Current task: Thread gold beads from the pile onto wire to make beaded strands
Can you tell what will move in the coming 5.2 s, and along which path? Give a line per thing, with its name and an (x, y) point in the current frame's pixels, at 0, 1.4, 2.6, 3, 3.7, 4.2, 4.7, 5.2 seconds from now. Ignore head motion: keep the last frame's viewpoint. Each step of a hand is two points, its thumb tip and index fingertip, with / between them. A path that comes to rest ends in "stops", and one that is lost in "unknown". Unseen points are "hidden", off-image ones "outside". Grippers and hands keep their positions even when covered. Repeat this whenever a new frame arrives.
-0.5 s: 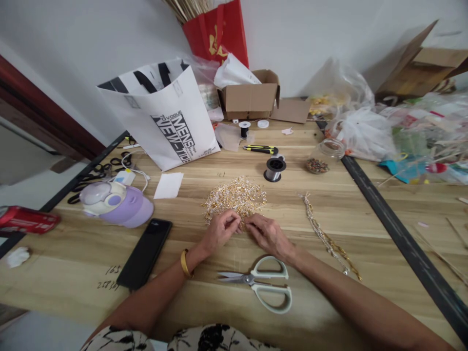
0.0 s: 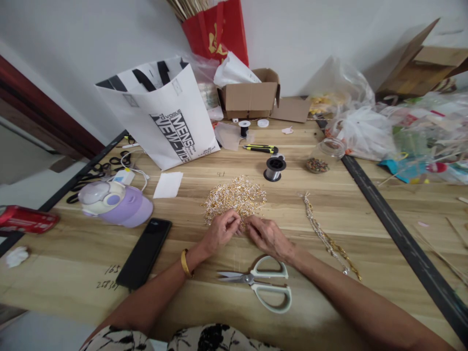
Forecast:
white-handled scissors: (257, 280) (257, 280) (257, 280) (257, 280) (257, 280) (257, 280) (256, 282) (263, 272)
thin wire with gold beads: (241, 226) (242, 226) (244, 229) (244, 228) (239, 229) (231, 231) (229, 227) (225, 226)
left hand: (242, 222)/(240, 227) (245, 224)/(244, 227) (251, 231)/(245, 231) (247, 230)/(245, 232) (243, 231)/(241, 231) (239, 228)/(235, 232) (239, 226)/(235, 229) (236, 220)/(233, 223)
right hand: (248, 228)/(246, 231) (246, 226)/(247, 230) (248, 225)/(249, 231) (249, 220)/(251, 225) (243, 221)/(246, 225) (265, 246)/(260, 242) (277, 304)/(244, 275) (273, 296)/(257, 277)

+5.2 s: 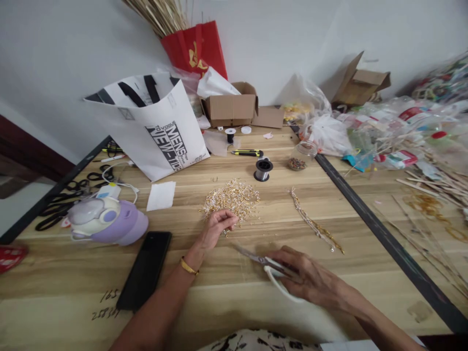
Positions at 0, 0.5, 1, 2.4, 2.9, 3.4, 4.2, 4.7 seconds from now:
white-handled scissors: (268, 264) (275, 253) (266, 249) (264, 246) stops
thin wire with gold beads: (229, 227) (232, 228) (240, 227) stops
left hand: (239, 219)/(236, 223) (241, 220)/(238, 224) (244, 226)/(243, 228) (247, 226)/(244, 228) (245, 228)/(242, 226) (241, 228)/(243, 226) (244, 225)/(242, 228) (245, 224)/(243, 226)
right hand: (282, 281)/(266, 268) (277, 281)/(268, 246) (265, 272)/(261, 245) (266, 261)/(258, 239) (267, 257)/(258, 236) (266, 256)/(258, 236) (266, 253)/(255, 236) (268, 250)/(260, 242)

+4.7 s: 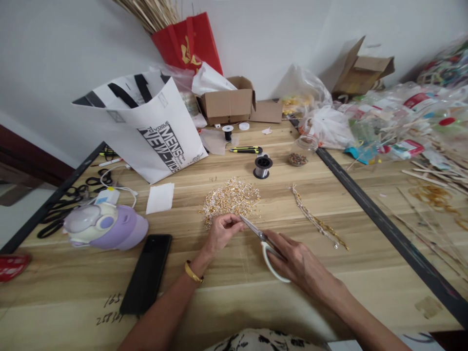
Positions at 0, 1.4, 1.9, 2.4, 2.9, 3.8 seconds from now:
white-handled scissors: (267, 244) (261, 273) stops
thin wire with gold beads: (240, 225) (233, 225) (235, 224) (244, 227) (254, 230) (243, 243)
left hand: (245, 224)/(243, 227) (236, 215)/(238, 216) (241, 218)/(242, 216) unknown

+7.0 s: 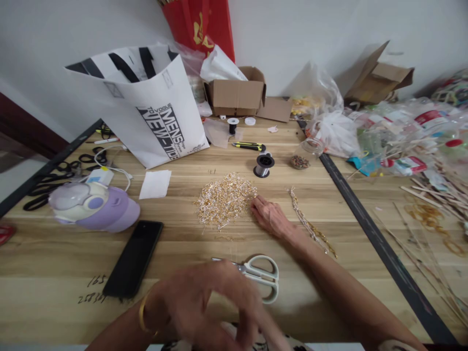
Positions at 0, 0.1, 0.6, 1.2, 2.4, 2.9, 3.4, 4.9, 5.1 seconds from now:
thin wire with gold beads: hidden hidden hidden (247, 217) (236, 219) (250, 231) (248, 230) (246, 224) (246, 224)
left hand: (255, 336)/(281, 323) (256, 285)/(271, 278) (244, 227)/(251, 227) (243, 220)/(248, 220) (234, 220)/(235, 225) (248, 234)/(250, 237) (245, 229)/(246, 233) (243, 226)/(245, 230) (242, 225)/(244, 228)
right hand: (253, 208)/(253, 210) (253, 208)/(253, 210) (250, 207)/(250, 209) (253, 219)/(250, 222) (282, 231)/(280, 223) (252, 236)/(248, 235) (255, 238)/(253, 241) (250, 227)/(248, 228) (252, 225)/(251, 227)

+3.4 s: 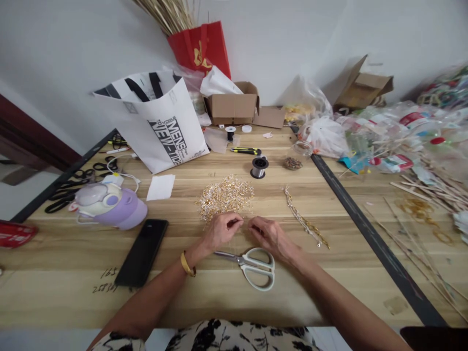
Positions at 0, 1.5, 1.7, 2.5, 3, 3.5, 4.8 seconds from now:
left hand: (242, 222)/(243, 226) (240, 220)/(242, 224) (239, 219)/(241, 223) (243, 231)/(241, 235) (240, 229)/(241, 231) (240, 228)/(241, 229) (241, 227)/(242, 226)
right hand: (251, 229)/(250, 233) (246, 220)/(245, 222) (248, 218)/(247, 221) (253, 222)/(252, 224) (252, 223)/(251, 225) (248, 226)/(248, 230) (248, 231)/(247, 235)

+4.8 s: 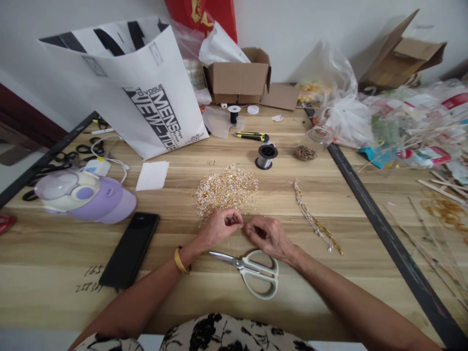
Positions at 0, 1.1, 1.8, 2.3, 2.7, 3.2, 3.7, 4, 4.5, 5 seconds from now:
right hand: (250, 232)/(249, 236) (249, 231)/(248, 234) (247, 229)/(246, 232) (247, 230)/(245, 231) (251, 226)/(248, 225) (247, 235)/(246, 227) (249, 229)/(247, 230) stops

